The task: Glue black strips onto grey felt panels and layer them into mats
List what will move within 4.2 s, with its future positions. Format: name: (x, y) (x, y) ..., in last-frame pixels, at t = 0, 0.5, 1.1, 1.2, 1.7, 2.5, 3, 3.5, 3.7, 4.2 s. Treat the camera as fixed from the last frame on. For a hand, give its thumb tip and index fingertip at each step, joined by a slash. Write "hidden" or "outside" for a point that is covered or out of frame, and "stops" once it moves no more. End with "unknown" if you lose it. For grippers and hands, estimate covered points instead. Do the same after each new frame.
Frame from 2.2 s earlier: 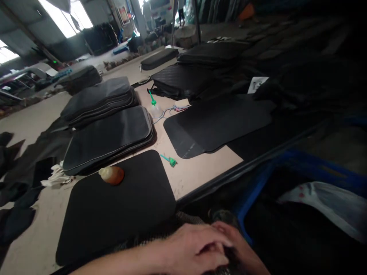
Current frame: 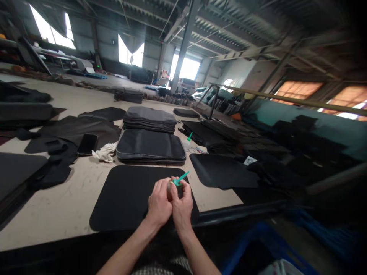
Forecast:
squeeze bottle of amber glue: (171, 192) (174, 220) (179, 194) (180, 193) (179, 217) (172, 200) (175, 207) (171, 221) (171, 210) (177, 195)
green nozzle cap: (179, 180) (185, 205) (189, 185) (190, 185) (186, 192) (181, 187) (179, 185) (181, 199) (181, 193) (182, 184)
left hand: (171, 190)/(173, 182) (173, 246)/(187, 223) (185, 194)/(186, 188) (185, 191)/(185, 186) (183, 225)/(194, 216) (184, 209)/(185, 197) (186, 207)/(188, 197) (170, 230)/(183, 221) (180, 217)/(184, 209) (187, 198)/(184, 191)
right hand: (172, 185)/(176, 180) (190, 220)/(177, 197) (185, 186)/(182, 180) (185, 185)/(183, 179) (194, 202)/(192, 194) (179, 195)/(175, 187) (190, 192)/(180, 186) (186, 209)/(172, 199) (181, 198)/(175, 193) (188, 188)/(180, 185)

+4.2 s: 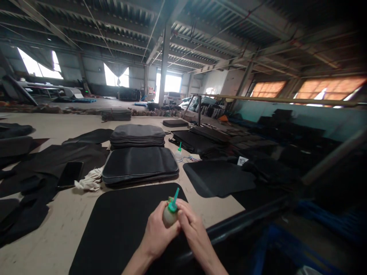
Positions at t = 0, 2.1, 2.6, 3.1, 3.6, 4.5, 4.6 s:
squeeze bottle of amber glue: (170, 218) (179, 262) (176, 254) (178, 252) (168, 220) (162, 198) (162, 197)
green nozzle cap: (174, 203) (181, 237) (179, 229) (180, 222) (170, 205) (164, 189) (163, 188)
left hand: (179, 219)/(176, 211) outside/(188, 265) (175, 272)/(186, 241) (187, 254)/(191, 246) (173, 227)/(167, 204) (126, 210)/(126, 208) (130, 212)/(131, 209)
right hand: (177, 208)/(171, 205) (184, 245)/(166, 242) (179, 244)/(166, 235) (179, 229)/(169, 223) (163, 231)/(167, 204) (158, 200)/(163, 188) (158, 200)/(162, 187)

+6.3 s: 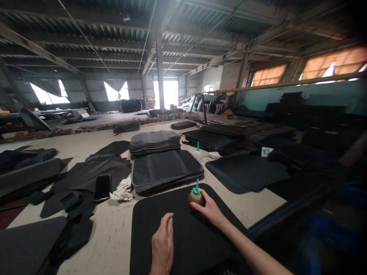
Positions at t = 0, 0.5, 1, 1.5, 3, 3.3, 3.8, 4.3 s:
left hand: (170, 221)/(173, 216) (169, 216)/(163, 210) (167, 214)/(163, 212) (167, 218)/(161, 215) (163, 216)/(157, 208) (163, 217)/(156, 209) stops

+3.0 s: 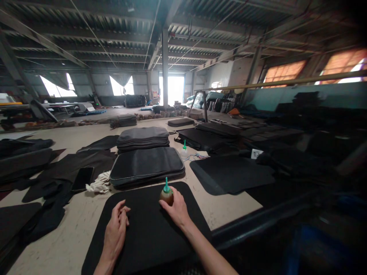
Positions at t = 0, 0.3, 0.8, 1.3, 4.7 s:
left hand: (125, 209)/(124, 201) (123, 210)/(122, 202) (123, 210)/(122, 203) (123, 211)/(122, 204) (106, 213)/(109, 208)

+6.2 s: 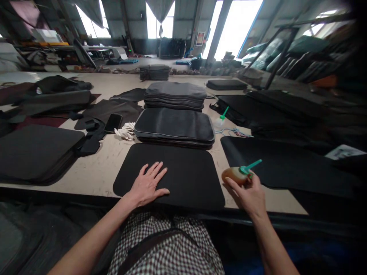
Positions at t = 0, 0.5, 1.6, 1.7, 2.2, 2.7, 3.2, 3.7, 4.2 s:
squeeze bottle of amber glue: (234, 176) (234, 180) (180, 192) (182, 193) (172, 193) (161, 193) (142, 204) (141, 202) (147, 200)
green nozzle cap: (248, 168) (244, 159) (171, 171) (173, 171) (161, 174) (148, 176) (122, 186) (124, 185) (128, 185)
white cloth gloves: (126, 131) (126, 131) (126, 131) (126, 131) (126, 127) (100, 148) (113, 167) (118, 168) (120, 179)
left hand: (169, 191)/(168, 169) (165, 182)/(167, 167) (140, 162)/(145, 154) (124, 146)/(132, 142) (122, 133)/(125, 131) (81, 142)/(87, 144) (97, 162)/(99, 167) (101, 164)/(110, 166) (110, 181)/(120, 171)
right hand: (228, 179)/(243, 170) (235, 179)/(237, 165) (187, 183)/(180, 175) (190, 184)/(183, 177) unknown

